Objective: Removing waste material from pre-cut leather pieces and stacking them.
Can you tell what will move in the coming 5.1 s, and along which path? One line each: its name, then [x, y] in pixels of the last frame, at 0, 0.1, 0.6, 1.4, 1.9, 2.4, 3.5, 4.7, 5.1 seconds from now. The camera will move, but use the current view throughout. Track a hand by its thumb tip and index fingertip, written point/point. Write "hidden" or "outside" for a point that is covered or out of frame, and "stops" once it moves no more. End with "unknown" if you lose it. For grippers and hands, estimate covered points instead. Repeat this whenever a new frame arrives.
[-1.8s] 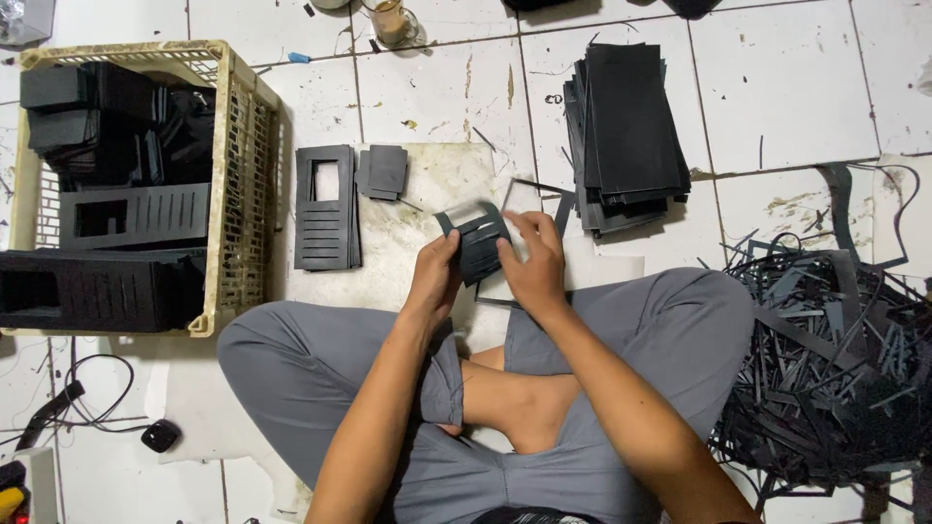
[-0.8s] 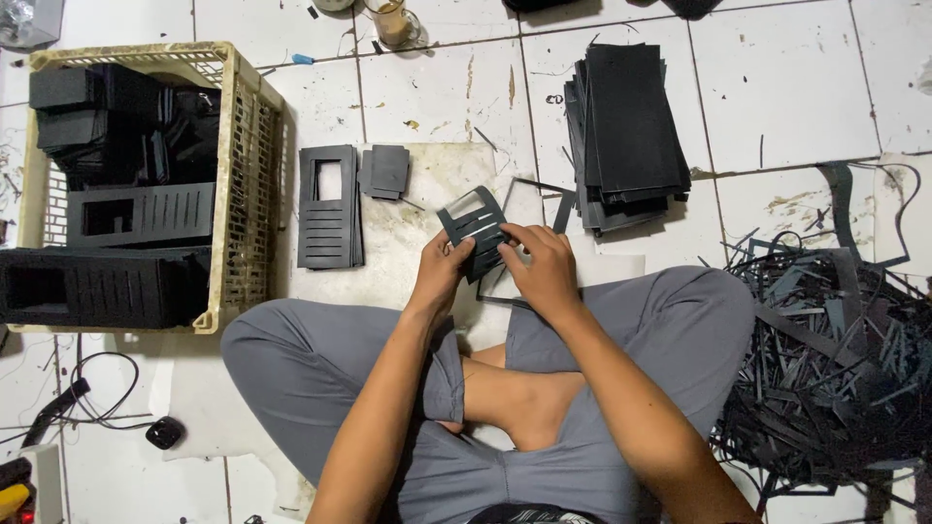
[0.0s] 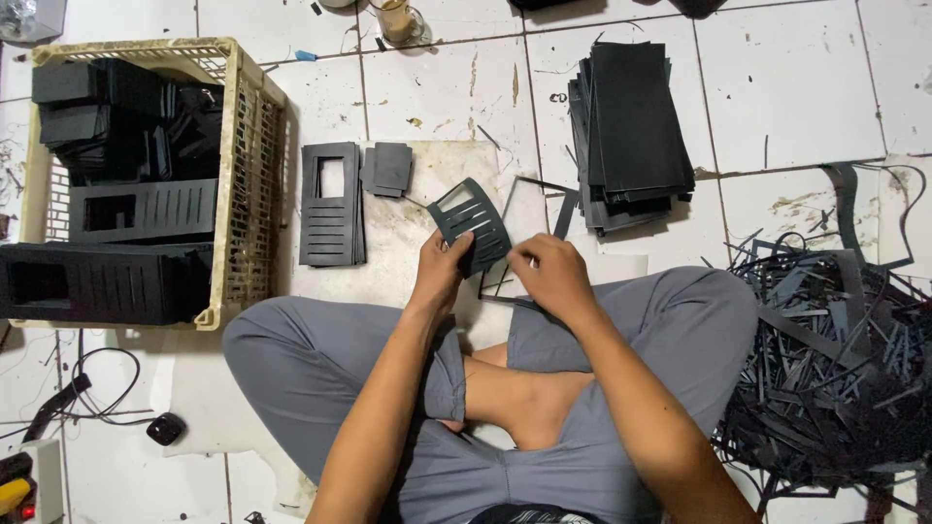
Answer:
black slotted leather panel: [472, 227] [475, 228] [470, 226] [479, 223] [466, 219] [480, 224] [498, 222] [492, 243] [409, 252]
left hand: [469, 235]/[469, 227] [474, 238]/[472, 230] [474, 239]/[467, 223] [467, 233]/[474, 221] [468, 234]/[467, 220] [457, 222]/[478, 223] [459, 228]/[475, 242] [470, 257]/[459, 232] [372, 260]/[362, 226]
right hand: [514, 258]/[517, 264] [512, 252]/[510, 237] [478, 298]/[478, 300] [491, 261]/[491, 242] [491, 266]/[485, 267] [500, 233]/[519, 220] [515, 223]/[514, 235] [511, 253]/[511, 237] [434, 250]/[431, 226]

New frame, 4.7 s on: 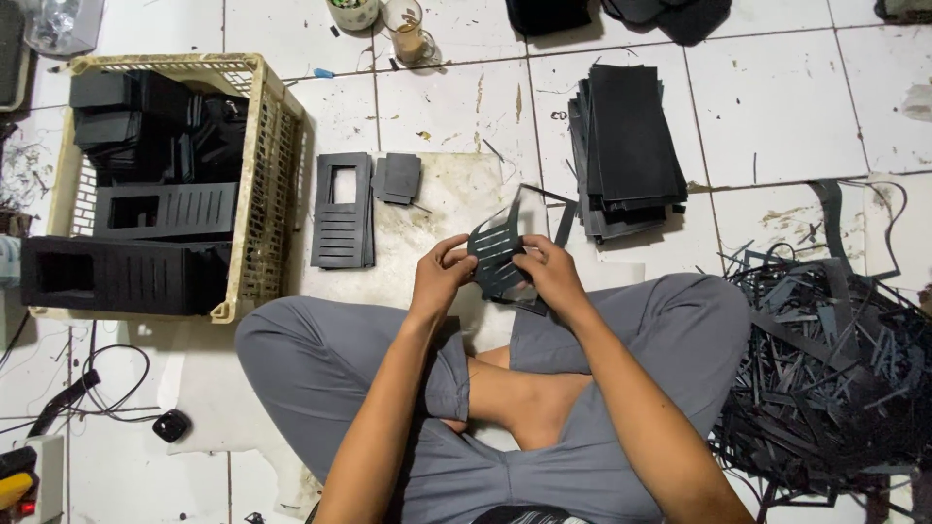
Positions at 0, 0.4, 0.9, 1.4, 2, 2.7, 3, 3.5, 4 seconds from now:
black slotted leather panel: [495, 252] [414, 256] [336, 220] [360, 237] [348, 207] [351, 222] stops
black leather border offcut: [545, 223] [545, 223] [545, 223] [545, 223] [545, 223] [545, 223] [545, 223] [498, 248] [467, 227]
left hand: [475, 261]/[465, 239] [384, 260]/[375, 227] [331, 235]/[320, 187] [317, 229]/[325, 227] [313, 215]/[304, 193] [319, 230]/[315, 219] [323, 227]/[324, 218] [478, 286]/[483, 271] [490, 271]/[496, 262]
right hand: [514, 259]/[514, 245] [442, 252]/[439, 231] [340, 215]/[327, 212] [368, 215]/[351, 210] [359, 224]/[373, 201] [392, 253]/[386, 239] [523, 263]/[521, 254] [519, 297]/[521, 265] [622, 208]/[629, 190]

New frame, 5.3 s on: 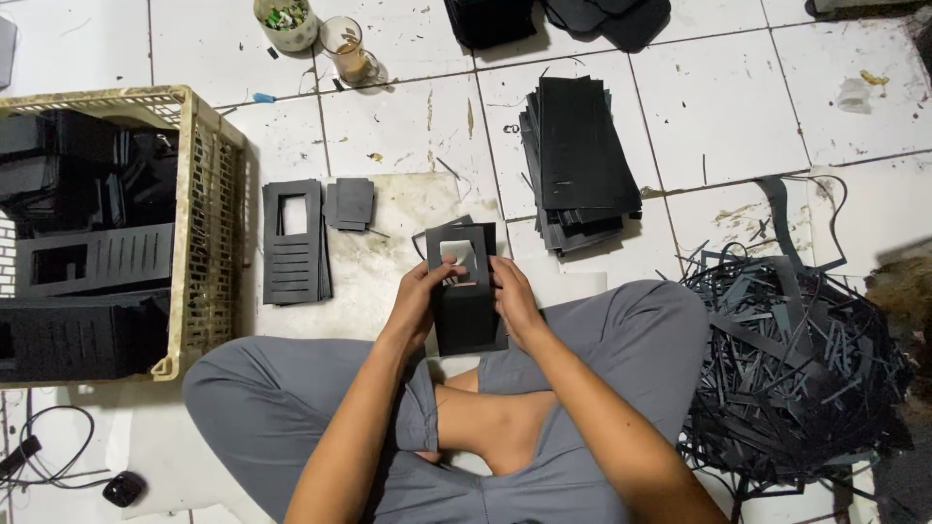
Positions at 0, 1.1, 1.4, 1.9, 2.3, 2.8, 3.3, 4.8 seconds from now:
black slotted leather panel: [465, 288] [466, 295] [462, 293] [474, 281] [459, 283] [460, 301] [463, 304] [454, 308]
small black leather rectangle: [460, 271] [464, 279] [492, 254] [370, 190] stops
left hand: [445, 267]/[451, 259] [450, 267]/[449, 258] [446, 269]/[452, 260] [436, 263]/[442, 259] [434, 256]/[455, 252] [455, 259]/[453, 264] [458, 263]/[458, 272] [428, 242]/[448, 257]
right hand: [493, 258]/[479, 255] [460, 286]/[470, 254] [492, 258]/[501, 254] [336, 233]/[347, 207] [483, 249]/[493, 224] [484, 263]/[481, 265] [475, 247]/[467, 256] [458, 265]/[460, 279]

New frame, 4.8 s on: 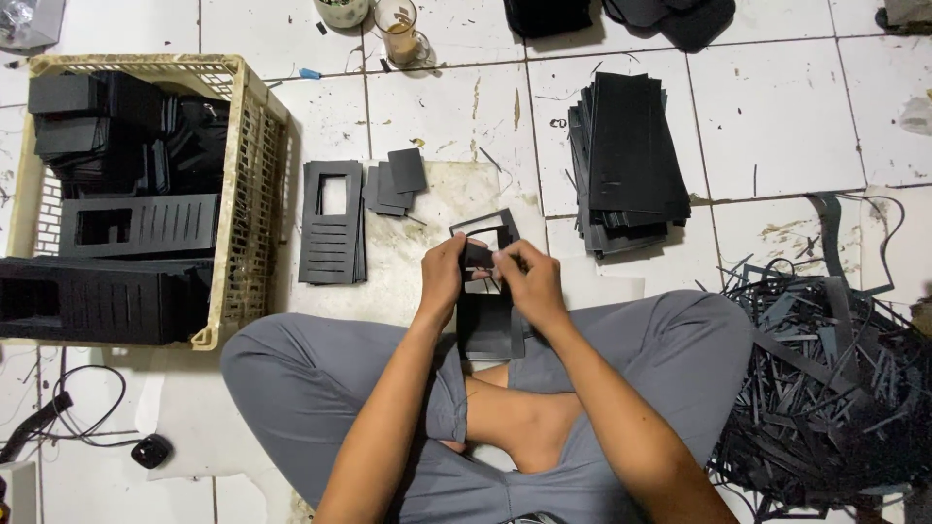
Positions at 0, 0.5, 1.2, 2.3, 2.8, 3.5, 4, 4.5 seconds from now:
black slotted leather panel: [488, 298] [506, 288] [465, 245] [394, 231] [446, 246] [461, 247] [506, 272] [499, 257]
black leather border offcut: [517, 306] [459, 280] [498, 285] [518, 281] stops
left hand: [466, 230]/[484, 247] [430, 224]/[402, 212] [457, 238]/[459, 249] [380, 223]/[379, 220] [444, 234]/[445, 237] [466, 262]/[460, 270] [490, 256]/[490, 271] [492, 257]/[492, 267]
right hand: [495, 256]/[496, 270] [542, 241]/[539, 252] [505, 274]/[515, 293] [532, 277]/[534, 283] unknown

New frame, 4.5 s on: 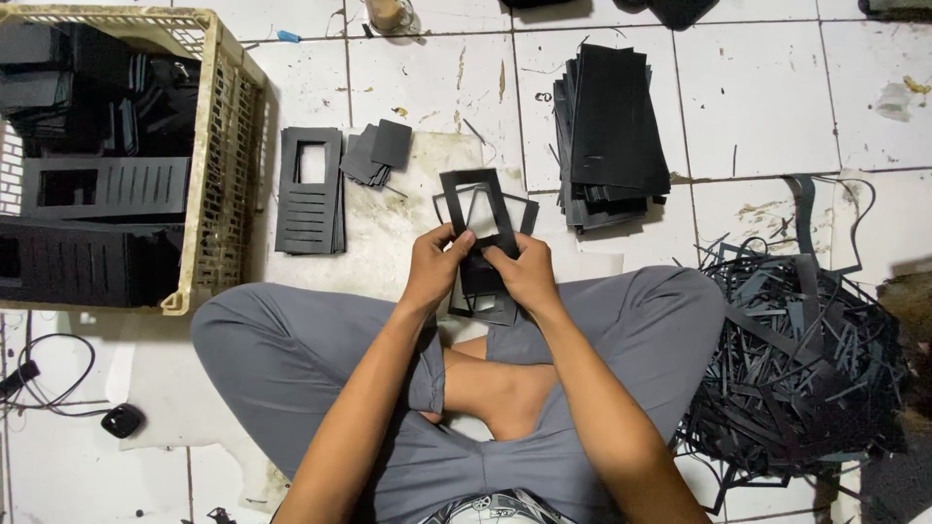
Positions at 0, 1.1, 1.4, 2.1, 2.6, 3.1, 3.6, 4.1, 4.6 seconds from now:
black slotted leather panel: [481, 236] [476, 230] [471, 223] [468, 222] [471, 224] [471, 216] [459, 210] [463, 219] [462, 228]
left hand: [474, 235]/[473, 246] [475, 235]/[476, 239] [464, 225]/[461, 221] [475, 231]/[475, 229] [479, 235]/[473, 237] [471, 227]/[467, 231] [474, 230]/[472, 237] [478, 234]/[472, 251] [453, 226]/[461, 248]
right hand: [487, 251]/[489, 254] [491, 246]/[490, 251] [487, 243]/[487, 240] [489, 244]/[489, 242] [483, 243]/[486, 243] [495, 237]/[494, 239] [494, 243]/[491, 242] [492, 245]/[490, 243] [498, 236]/[489, 211]

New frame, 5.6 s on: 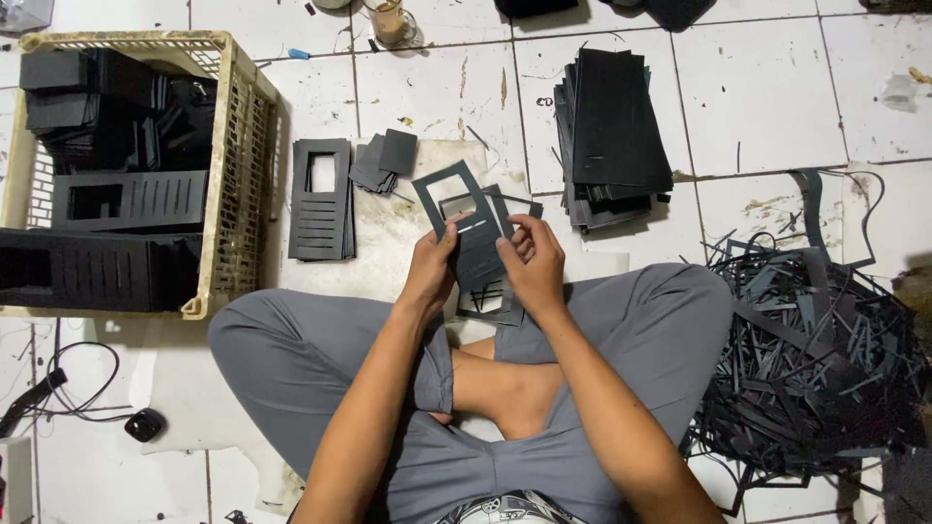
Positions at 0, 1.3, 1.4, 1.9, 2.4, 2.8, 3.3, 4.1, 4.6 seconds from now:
left hand: [456, 221]/[469, 219] [470, 239]/[466, 230] [476, 243]/[470, 233] [475, 252]/[473, 233] [474, 245]/[467, 231] [479, 248]/[473, 228] [483, 248]/[476, 231] [492, 255]/[479, 219] [487, 257]/[481, 218]
right hand: [499, 242]/[509, 221] [514, 247]/[512, 244] [505, 242]/[502, 228] [489, 249]/[488, 247] [511, 244]/[508, 233] [491, 251]/[490, 246] [498, 241]/[496, 234] [510, 248]/[510, 228] [493, 275]/[496, 260]

